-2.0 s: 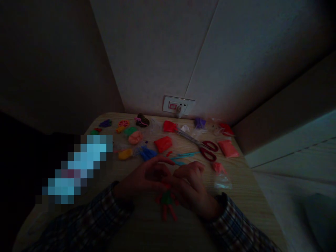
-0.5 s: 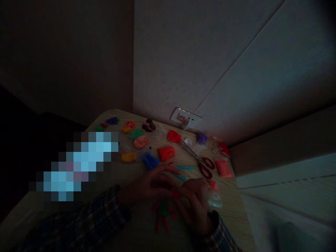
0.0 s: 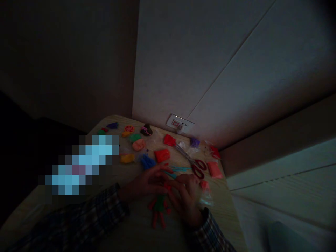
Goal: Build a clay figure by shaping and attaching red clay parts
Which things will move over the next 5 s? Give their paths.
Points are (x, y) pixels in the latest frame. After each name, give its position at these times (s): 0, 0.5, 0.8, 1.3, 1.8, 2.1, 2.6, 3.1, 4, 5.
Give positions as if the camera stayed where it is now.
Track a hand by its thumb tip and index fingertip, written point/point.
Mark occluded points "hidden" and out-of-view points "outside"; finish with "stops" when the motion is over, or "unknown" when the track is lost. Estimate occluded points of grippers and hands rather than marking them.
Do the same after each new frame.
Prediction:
small red clay piece: (168, 186) (169, 186) (166, 184) hidden hidden hidden (168, 201) (168, 192) (167, 205) (169, 208)
right hand: (165, 187)/(167, 180) (166, 186)/(166, 181) (165, 185)/(166, 181) (163, 185)/(164, 179) (161, 187)/(163, 179) (173, 184)/(164, 183) (170, 200)/(164, 198) (165, 193)/(161, 192) (169, 208)/(164, 200) (174, 212)/(166, 203)

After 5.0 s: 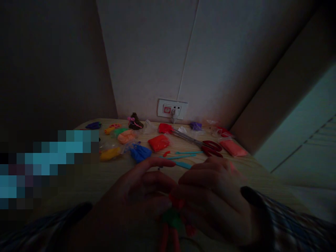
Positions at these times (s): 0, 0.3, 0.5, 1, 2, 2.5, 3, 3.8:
small red clay piece: (177, 202) (174, 203) (164, 193) (147, 176) (152, 183) (154, 187) (155, 184) (152, 184)
green and pink clay figure: (172, 220) (172, 220) (172, 220) (170, 190) (169, 187) (169, 187) (172, 188) (174, 204)
right hand: (185, 204)/(170, 194) (179, 206)/(163, 193) (183, 217)/(169, 187) (175, 187)/(169, 180) (191, 215)/(171, 186) (213, 215)/(202, 212) (170, 175)/(166, 192) (200, 148)/(193, 152)

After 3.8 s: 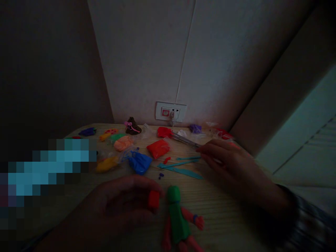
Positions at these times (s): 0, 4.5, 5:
small red clay piece: (153, 200) (162, 226) (163, 226)
flat blue plastic clay knife: (184, 172) (183, 185) (185, 206)
left hand: (159, 216)/(160, 194) (157, 230)/(162, 221) (159, 233)/(165, 217)
right hand: (203, 154)/(194, 158) (204, 173)/(206, 191) (199, 185)/(201, 204)

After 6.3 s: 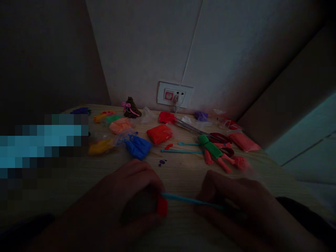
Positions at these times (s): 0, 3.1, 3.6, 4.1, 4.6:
flat blue plastic clay knife: (189, 200) (166, 212) (164, 214) (163, 210) (164, 207)
left hand: (150, 202)/(158, 204) (141, 203)/(146, 217) (139, 203)/(147, 216) (138, 201)/(145, 216) (138, 200)/(147, 213)
right hand: (197, 203)/(206, 220) (192, 211)/(190, 240) (189, 206)/(183, 236) (193, 207)/(185, 235) (194, 206)/(184, 229)

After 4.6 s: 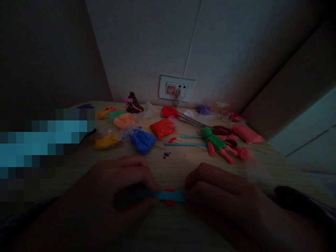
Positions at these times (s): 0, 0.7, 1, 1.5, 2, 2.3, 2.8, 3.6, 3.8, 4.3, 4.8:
flat blue plastic clay knife: (169, 195) (168, 192) (170, 181) (169, 183) (167, 186) (164, 188) (167, 192) (166, 188) (168, 189) (172, 181) (167, 187)
left hand: (144, 190)/(154, 201) (149, 186)/(152, 194) (149, 191)/(158, 175) (159, 190)/(166, 188) (154, 191)/(165, 182) (147, 188)/(153, 189) (152, 186)/(150, 184) (141, 185)/(145, 194) (141, 192)/(147, 194) (159, 194)/(164, 186) (162, 188)/(164, 196)
right hand: (198, 194)/(189, 214) (195, 189)/(188, 210) (201, 176)/(193, 196) (202, 179)/(191, 197) (200, 181)/(188, 201) (199, 184)/(186, 205) (196, 183)/(182, 202) (196, 176)/(183, 195) (196, 175)/(185, 195) (205, 175)/(191, 189) (204, 178)/(187, 197)

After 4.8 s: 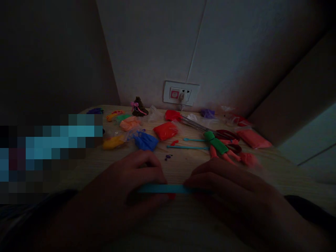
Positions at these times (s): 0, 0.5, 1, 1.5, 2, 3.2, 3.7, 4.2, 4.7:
flat blue plastic clay knife: (168, 188) (169, 187) (172, 184) (166, 189) (161, 189) (160, 189) (160, 188) (163, 187) (160, 194)
left hand: (163, 189)/(165, 197) (159, 185)/(170, 189) (162, 183)/(169, 187) (157, 188)/(168, 193) (155, 188)/(160, 195) (156, 188)/(161, 196) (158, 189)/(164, 197) (160, 196)/(167, 193) (159, 193)/(167, 197)
right hand: (204, 181)/(187, 199) (201, 182)/(184, 197) (199, 181)/(185, 194) (199, 184)/(178, 197) (190, 188)/(169, 197) (190, 189)/(167, 196) (194, 187)/(169, 196) (195, 186)/(168, 192) (191, 191)/(169, 199)

